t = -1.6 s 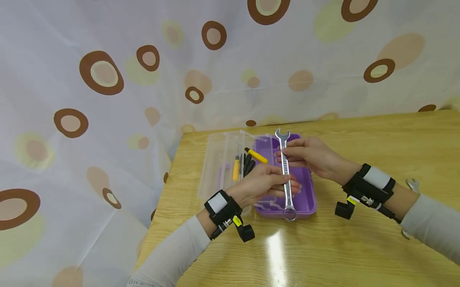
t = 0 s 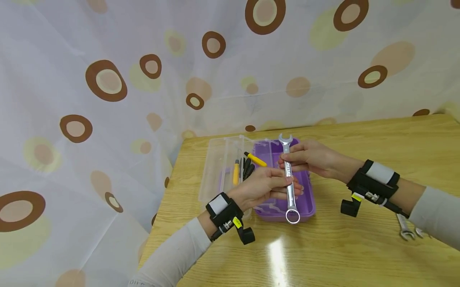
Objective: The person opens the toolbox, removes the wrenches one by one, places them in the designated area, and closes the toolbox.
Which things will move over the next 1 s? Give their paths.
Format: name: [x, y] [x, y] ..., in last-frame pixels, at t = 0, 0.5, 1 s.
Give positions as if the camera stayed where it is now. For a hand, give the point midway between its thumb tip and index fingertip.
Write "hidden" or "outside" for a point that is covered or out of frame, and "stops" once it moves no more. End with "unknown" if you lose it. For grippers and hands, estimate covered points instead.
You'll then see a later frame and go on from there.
large silver combination wrench: [289, 179] [304, 179] [317, 181]
left hand: [299, 180] [314, 183] [327, 185]
right hand: [286, 159] [301, 160] [312, 161]

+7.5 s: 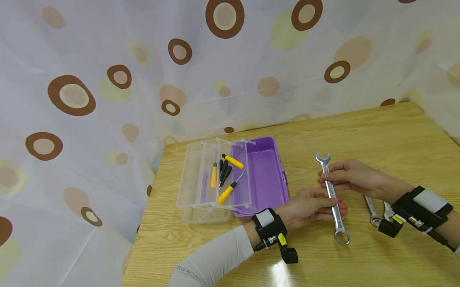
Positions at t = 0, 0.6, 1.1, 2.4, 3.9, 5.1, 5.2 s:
large silver combination wrench: [332, 198] [332, 199] [332, 199] [338, 200] [341, 203] [347, 206] [348, 206]
left hand: [342, 200] [343, 201] [342, 201] [348, 201] [350, 202] [357, 206] [357, 206]
right hand: [324, 176] [324, 177] [323, 177] [329, 178] [332, 180] [338, 182] [338, 182]

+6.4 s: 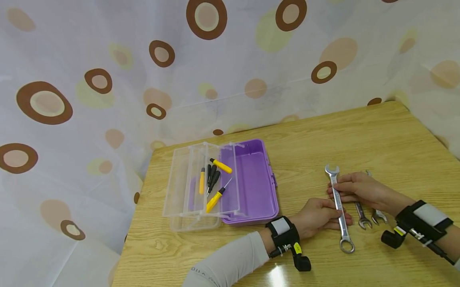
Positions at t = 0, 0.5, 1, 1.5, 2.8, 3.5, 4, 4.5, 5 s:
left hand: [346, 210] [349, 212] [349, 215] [348, 216] [349, 214] [348, 210] [341, 205] [319, 190] [277, 169]
right hand: [331, 186] [338, 186] [339, 187] [338, 187] [340, 186] [340, 185] [336, 184] [324, 175] [307, 163]

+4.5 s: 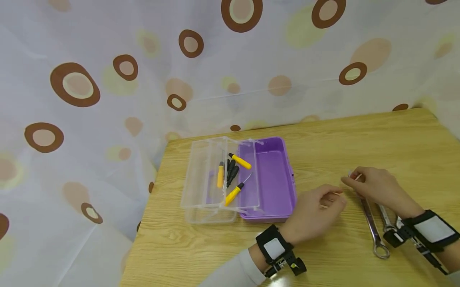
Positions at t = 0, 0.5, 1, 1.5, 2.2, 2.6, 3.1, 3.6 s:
left hand: [345, 193] [302, 168] [244, 150] [209, 152] [179, 173] [181, 186] [198, 187] [203, 190]
right hand: [346, 178] [330, 164] [313, 162] [302, 162] [294, 160] [290, 161] [287, 165] [286, 165]

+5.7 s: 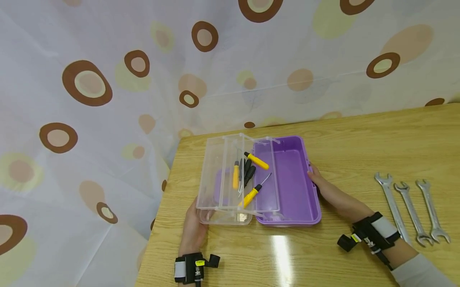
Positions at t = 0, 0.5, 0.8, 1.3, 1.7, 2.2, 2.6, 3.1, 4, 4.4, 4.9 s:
left hand: [213, 190] [212, 189] [210, 187] [205, 184] [205, 181] [208, 183] [207, 182] [208, 180] [209, 178] stops

